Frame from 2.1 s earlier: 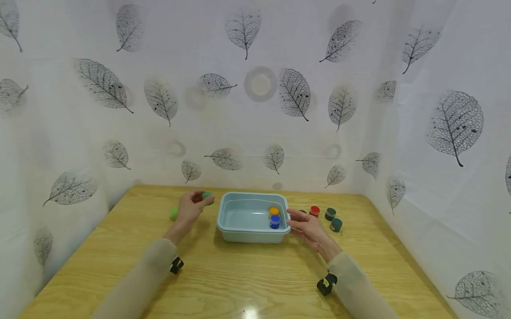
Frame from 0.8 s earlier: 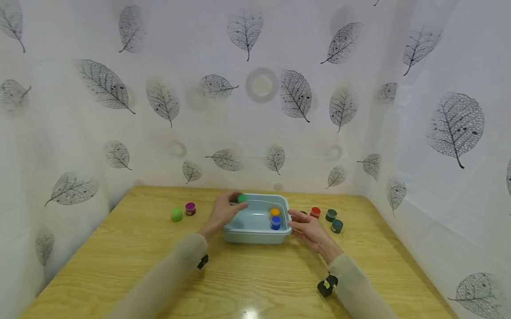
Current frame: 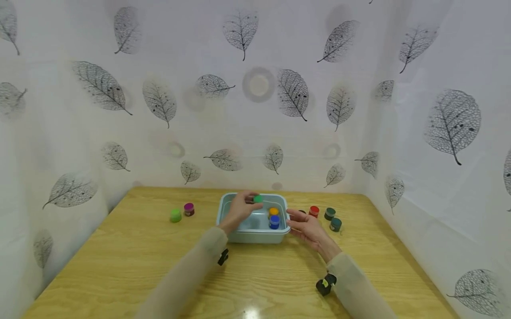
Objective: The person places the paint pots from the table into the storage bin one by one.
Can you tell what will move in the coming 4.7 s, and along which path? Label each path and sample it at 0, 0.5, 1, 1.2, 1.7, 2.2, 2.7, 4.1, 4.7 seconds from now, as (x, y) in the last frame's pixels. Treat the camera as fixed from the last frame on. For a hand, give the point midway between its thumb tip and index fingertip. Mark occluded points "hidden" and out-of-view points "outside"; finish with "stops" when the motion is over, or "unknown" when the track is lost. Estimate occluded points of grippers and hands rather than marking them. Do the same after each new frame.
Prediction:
green paint pot: (258, 201) (262, 205) (261, 212) stops
left hand: (261, 200) (265, 207) (263, 213) (263, 215) (264, 214) (263, 212) (263, 205) (235, 197) (194, 193)

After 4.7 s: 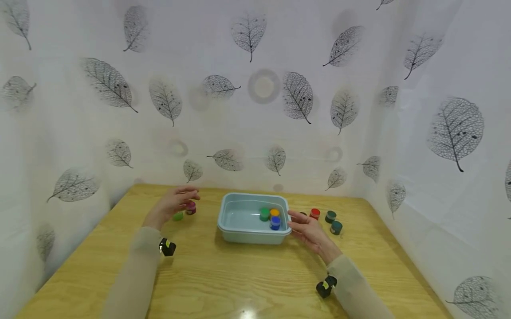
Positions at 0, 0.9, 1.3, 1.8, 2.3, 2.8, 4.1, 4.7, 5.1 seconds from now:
lime green paint pot: (178, 216) (178, 216) (178, 216) (178, 213) (178, 213) (180, 212) (200, 202) (221, 202) (235, 205)
left hand: (197, 192) (175, 204) (177, 209) (179, 211) (179, 213) (183, 211) (203, 201) (223, 202) (236, 205)

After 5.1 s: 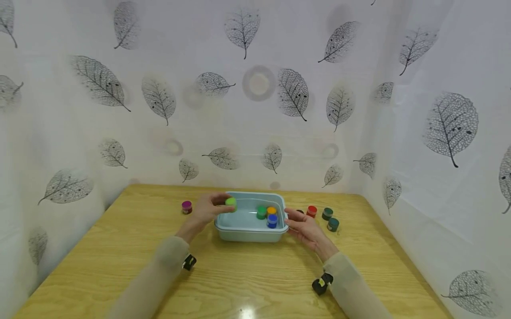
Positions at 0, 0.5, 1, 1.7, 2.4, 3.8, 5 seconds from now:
lime green paint pot: (231, 204) (245, 207) (251, 210) (253, 210) (256, 215) (259, 220) (262, 221)
left hand: (233, 204) (247, 207) (253, 209) (255, 210) (258, 216) (258, 222) (261, 215)

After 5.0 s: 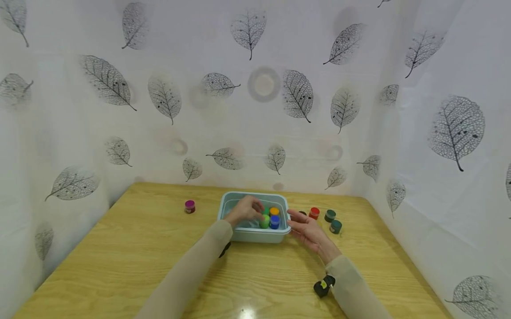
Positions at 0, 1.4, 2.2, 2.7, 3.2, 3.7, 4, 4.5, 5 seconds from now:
left hand: (264, 216) (236, 199) (207, 197) (191, 194) (190, 201) (190, 204) (191, 205) (193, 206) (201, 201)

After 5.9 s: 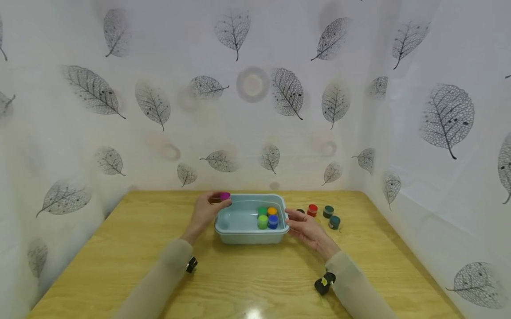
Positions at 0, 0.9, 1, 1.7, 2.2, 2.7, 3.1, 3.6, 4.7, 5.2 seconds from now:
purple paint pot: (225, 198) (243, 203) (245, 204) (251, 207) (251, 211) stops
left hand: (227, 197) (246, 203) (247, 204) (254, 208) (252, 211) (251, 215) (251, 213) (251, 214) (250, 208) (248, 199)

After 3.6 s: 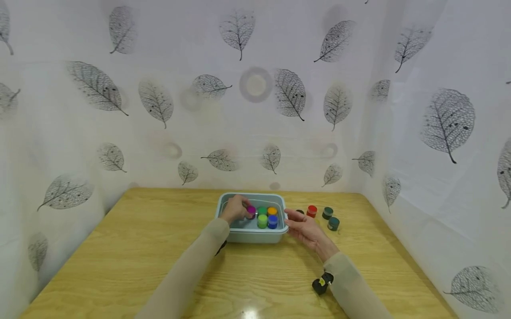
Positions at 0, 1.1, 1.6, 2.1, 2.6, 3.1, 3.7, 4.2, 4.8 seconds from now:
left hand: (251, 213) (250, 207) (249, 199) (241, 200) (225, 207) (219, 210) stops
right hand: (285, 216) (285, 216) (285, 216) (291, 212) (307, 209) (316, 213) (311, 218) stops

